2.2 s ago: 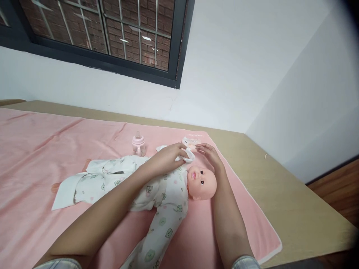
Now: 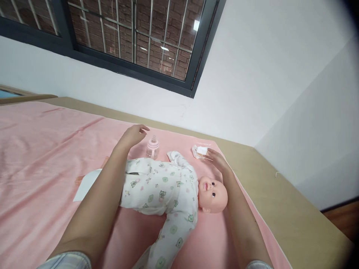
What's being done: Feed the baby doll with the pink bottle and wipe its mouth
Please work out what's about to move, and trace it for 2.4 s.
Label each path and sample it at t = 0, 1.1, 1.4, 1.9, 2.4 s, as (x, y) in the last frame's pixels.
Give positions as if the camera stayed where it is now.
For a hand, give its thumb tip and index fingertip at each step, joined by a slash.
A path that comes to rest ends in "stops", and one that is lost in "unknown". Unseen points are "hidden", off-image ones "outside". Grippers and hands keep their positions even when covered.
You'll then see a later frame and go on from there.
pink baby bottle: (153, 149) (154, 147) (152, 145) (176, 139) (198, 154)
clear bottle cap: hidden (217, 167) (219, 168) (229, 149) (218, 148)
left hand: (142, 137)/(149, 131) (151, 152)/(155, 144) (155, 147)/(153, 140) (179, 144)/(174, 123) (202, 162)/(204, 142)
right hand: (208, 152)/(206, 149) (214, 170)/(220, 161) (214, 166)/(224, 164) (229, 150)/(232, 143) (214, 155)/(223, 140)

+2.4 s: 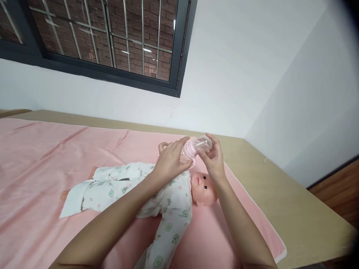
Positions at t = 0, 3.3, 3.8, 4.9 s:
pink baby bottle: (188, 152) (214, 159) stops
clear bottle cap: (204, 143) (219, 150) stops
right hand: (199, 150)/(207, 134) (219, 166)/(219, 162) (220, 167)/(219, 164) (227, 158)/(227, 152)

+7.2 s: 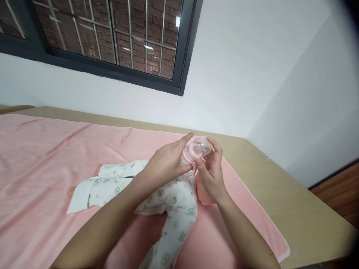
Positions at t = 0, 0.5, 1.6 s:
pink baby bottle: (188, 155) (176, 145) (143, 150)
clear bottle cap: (203, 146) (228, 137) (215, 163)
left hand: (189, 164)/(194, 135) (173, 153)/(178, 140) (144, 155)/(143, 143)
right hand: (196, 161)/(207, 139) (226, 141)/(232, 132) (217, 159)/(221, 156)

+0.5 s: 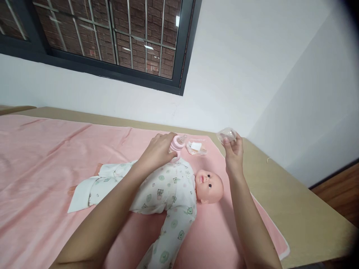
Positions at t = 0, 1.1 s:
pink baby bottle: (176, 145) (143, 150)
clear bottle cap: (227, 136) (215, 162)
left hand: (172, 152)/(178, 140) (144, 155)/(143, 143)
right hand: (225, 140)/(231, 132) (217, 158)/(221, 156)

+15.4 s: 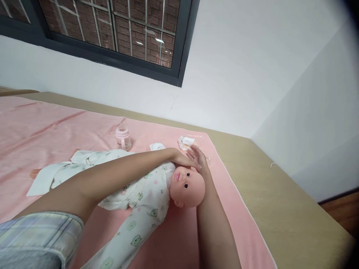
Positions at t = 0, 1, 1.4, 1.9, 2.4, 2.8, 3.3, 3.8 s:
white tissue: (188, 141) (191, 143) (192, 149) (177, 157) (175, 154) (170, 143) (173, 179) (175, 180)
left hand: (201, 170)/(199, 173) (181, 143)/(184, 144) (176, 150)/(181, 141) (169, 159)/(170, 154) (169, 157)/(171, 156) (169, 141)/(167, 145) (172, 178)/(162, 173) (169, 177)/(163, 178)
right hand: (196, 147)/(193, 146) (199, 144)/(199, 145) (193, 145)/(194, 143) (181, 147)/(177, 149) (183, 146)/(175, 146) (182, 141)/(177, 137) (189, 158)/(188, 158) (190, 158)/(188, 158)

